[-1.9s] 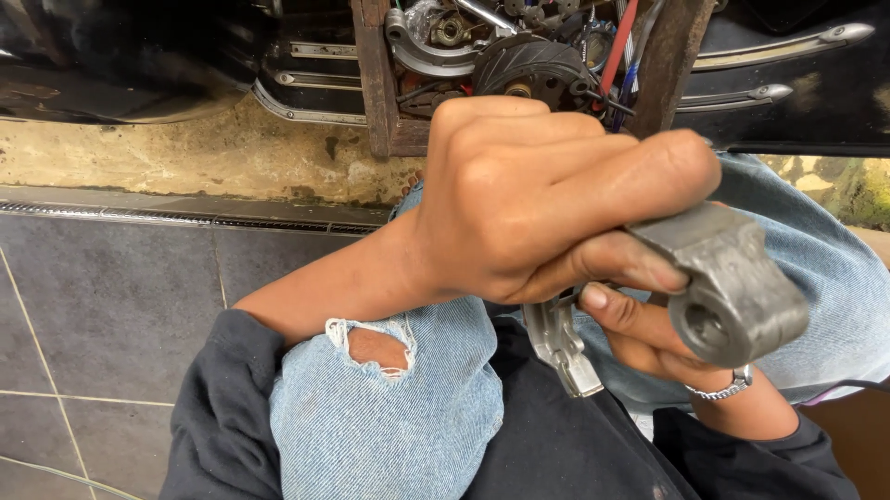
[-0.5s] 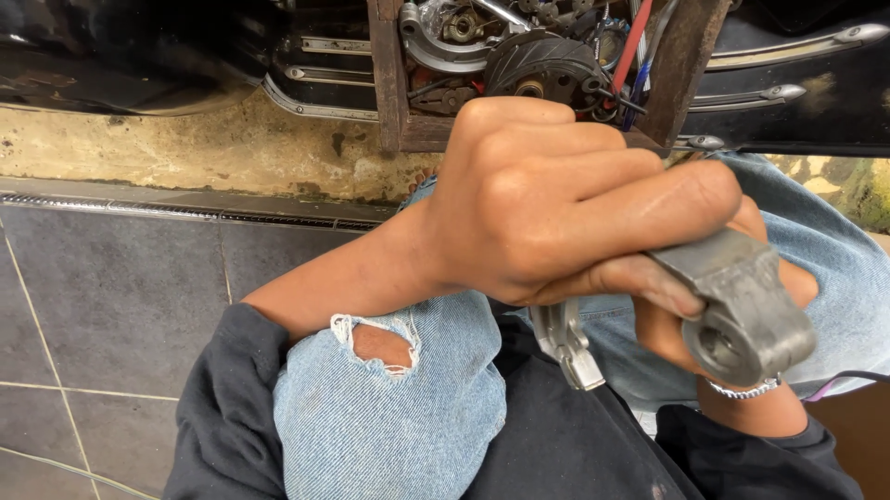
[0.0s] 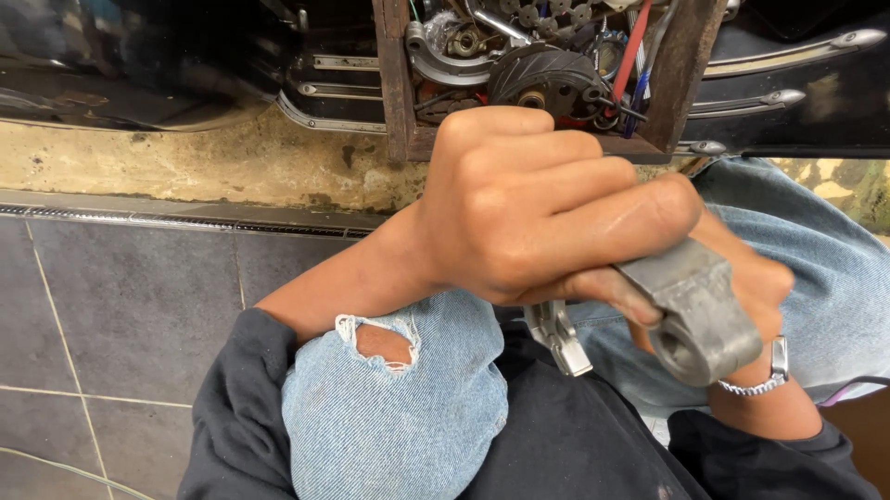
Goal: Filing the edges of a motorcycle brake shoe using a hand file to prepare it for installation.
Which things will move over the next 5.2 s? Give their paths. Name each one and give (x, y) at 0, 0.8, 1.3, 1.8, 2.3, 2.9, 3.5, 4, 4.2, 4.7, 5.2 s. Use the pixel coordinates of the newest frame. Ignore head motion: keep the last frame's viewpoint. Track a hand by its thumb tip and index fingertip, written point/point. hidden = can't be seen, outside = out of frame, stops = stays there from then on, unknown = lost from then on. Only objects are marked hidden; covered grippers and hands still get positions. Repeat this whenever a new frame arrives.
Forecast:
curved silver brake shoe: (654, 275) (632, 270) (626, 267) (621, 266) (618, 249) (625, 257) (622, 256) (631, 236) (545, 304) (545, 299) (552, 280)
left hand: (680, 319)/(683, 204) (650, 311)/(659, 194) (649, 310)/(654, 203) (644, 316)/(646, 203) (623, 297)/(643, 182) (645, 299)/(645, 205) (643, 303)/(653, 200) (649, 275)/(651, 194) (632, 233)/(644, 177) (638, 215)/(639, 168) (631, 163)/(653, 140)
right hand: (572, 270)/(597, 256) (563, 274)/(592, 256) (561, 299)/(587, 290) (540, 293)/(566, 294) (571, 256)/(594, 257) (550, 305)/(563, 316) (546, 294)/(573, 280) (591, 252)/(619, 251) (576, 277)/(592, 272) (567, 274)/(569, 286) (598, 238)/(605, 264)

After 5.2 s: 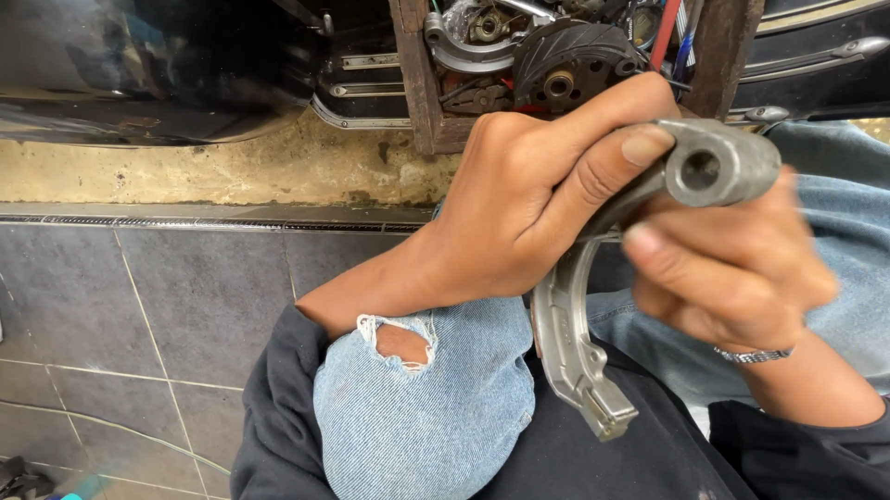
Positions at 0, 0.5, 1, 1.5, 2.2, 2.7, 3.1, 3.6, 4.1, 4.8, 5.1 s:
short flat dark hand file: hidden (569, 274) (565, 294) (556, 311) (576, 300) (614, 265) (625, 263) (630, 255) (594, 255) stops
left hand: (648, 145)/(680, 115) (642, 139)/(672, 128) (647, 145)/(669, 131) (652, 155)/(664, 159) (640, 136)/(670, 125) (642, 126)/(663, 137) (639, 128)/(659, 138) (646, 127)/(664, 142) (590, 93)/(621, 136) (588, 86)/(621, 136) (592, 86)/(632, 133)
right hand: (630, 226)/(635, 255) (589, 265)/(596, 273) (587, 294)/(590, 289) (583, 310)/(575, 302) (609, 300)/(591, 281) (615, 286)/(637, 249) (597, 321)/(641, 249) (599, 315)/(648, 239) (637, 289)/(616, 227) stops

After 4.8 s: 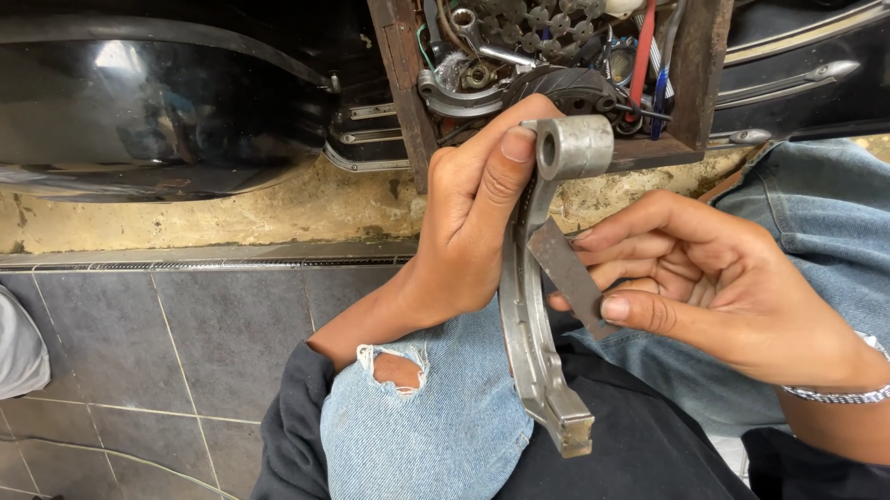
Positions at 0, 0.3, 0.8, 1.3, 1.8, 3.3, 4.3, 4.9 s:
curved silver brake shoe: (520, 289) (522, 287) (523, 288) (521, 289) (522, 290) (553, 295) (544, 327) (538, 325)
short flat dark hand file: (572, 278) (574, 276) (577, 275) (573, 274) (572, 275) (598, 156) (584, 237) (550, 269)
left hand: (522, 136)/(570, 171) (524, 137)/(578, 168) (527, 138)/(576, 167) (528, 138)/(575, 167) (529, 141)/(576, 169) (582, 157)/(615, 182) (613, 180)/(631, 239) (615, 179)/(622, 229)
right hand: (615, 310)/(594, 249) (615, 309)/(597, 250) (618, 306)/(602, 248) (613, 304)/(598, 247) (612, 305)/(597, 249) (638, 147)/(636, 172) (622, 249)/(640, 250) (591, 280)/(608, 274)

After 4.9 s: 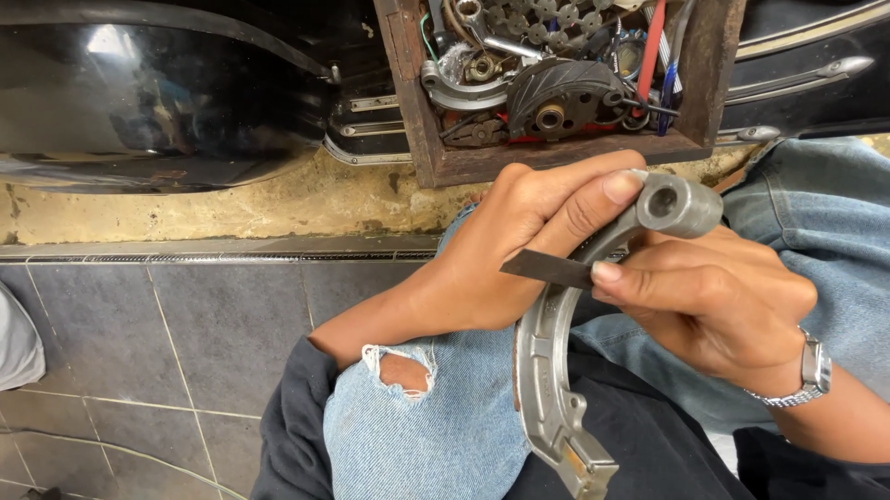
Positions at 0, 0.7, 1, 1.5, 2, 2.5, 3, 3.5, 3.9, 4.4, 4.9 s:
curved silver brake shoe: (544, 331) (546, 326) (550, 322) (540, 317) (534, 321) (537, 316) (533, 323) (534, 323) (531, 334) (536, 326) (543, 295)
short flat dark hand file: (553, 269) (559, 233) (570, 205) (541, 242) (536, 267) (551, 252) (538, 278) (539, 274) (520, 304) (521, 295) (508, 323)
left hand: (625, 181)/(630, 232) (618, 170)/(638, 225) (608, 168)/(648, 193) (601, 166)/(635, 193) (619, 178)/(648, 220) (617, 172)/(662, 194) (620, 174)/(658, 218) (630, 182)/(639, 240) (624, 183)/(626, 238) (639, 208)/(638, 241) (629, 212)/(630, 237)
right hand: (595, 281)/(614, 276) (606, 245)/(634, 242) (617, 215)/(648, 222) (579, 263)/(605, 258) (577, 282)/(607, 272) (595, 269)/(623, 259) (576, 293)/(600, 290) (584, 287)/(613, 277) (558, 318)/(574, 309) (571, 301)/(587, 292) (555, 337)/(557, 319)

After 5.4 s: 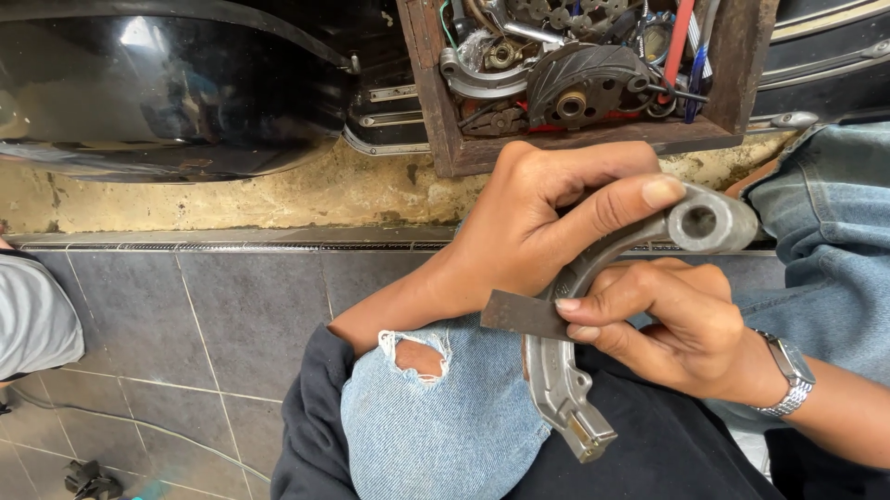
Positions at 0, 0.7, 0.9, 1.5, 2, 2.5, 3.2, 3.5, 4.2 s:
curved silver brake shoe: (559, 286) (555, 290) (554, 283) (558, 284) (541, 320) (529, 327) (521, 364) (521, 364) (536, 324)
short flat dark hand file: (528, 315) (512, 322) (512, 313) (518, 312) (506, 362) (504, 367) (511, 353) (511, 352) (505, 362)
left hand: (657, 193)/(661, 217) (645, 195)/(653, 207) (640, 200)/(653, 212) (651, 234)/(651, 230) (651, 273)/(663, 262) (652, 297)/(665, 270) (646, 329)/(647, 283) (644, 325)/(653, 277) (649, 258)/(666, 249)
right hand: (577, 334)/(574, 315) (559, 339)/(559, 325) (563, 327)/(567, 311) (566, 311)/(571, 309) (561, 360)/(568, 353) (563, 371)/(563, 357) (572, 359)/(556, 358) (573, 364)/(554, 354) (560, 365)/(554, 350)

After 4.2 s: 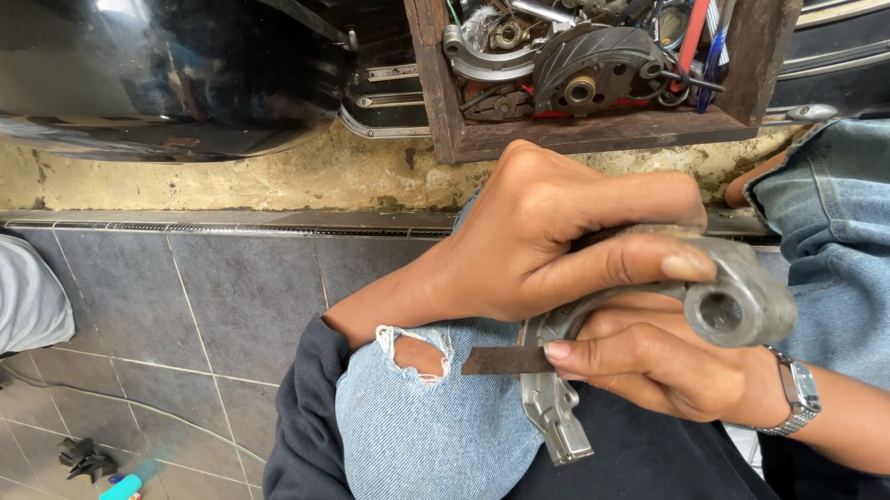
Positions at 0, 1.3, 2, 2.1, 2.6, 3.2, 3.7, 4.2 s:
curved silver brake shoe: (548, 328) (592, 293) (591, 91) (583, 86) outside outside outside outside
short flat dark hand file: (509, 361) hidden (808, 101) (775, 124) (813, 232) (807, 237) (808, 288) (769, 288)
left hand: (677, 262)/(693, 252) (702, 162)/(670, 250) (473, 88)/(694, 7) (515, 95)/(667, 170) outside unknown
right hand: (566, 366)/(561, 351) (720, 234)/(809, 83) (768, 168)/(769, 119) (744, 183)/(756, 130) (833, 279)/outside (876, 265)/outside (873, 313)/(889, 317) (842, 306)/(839, 304)

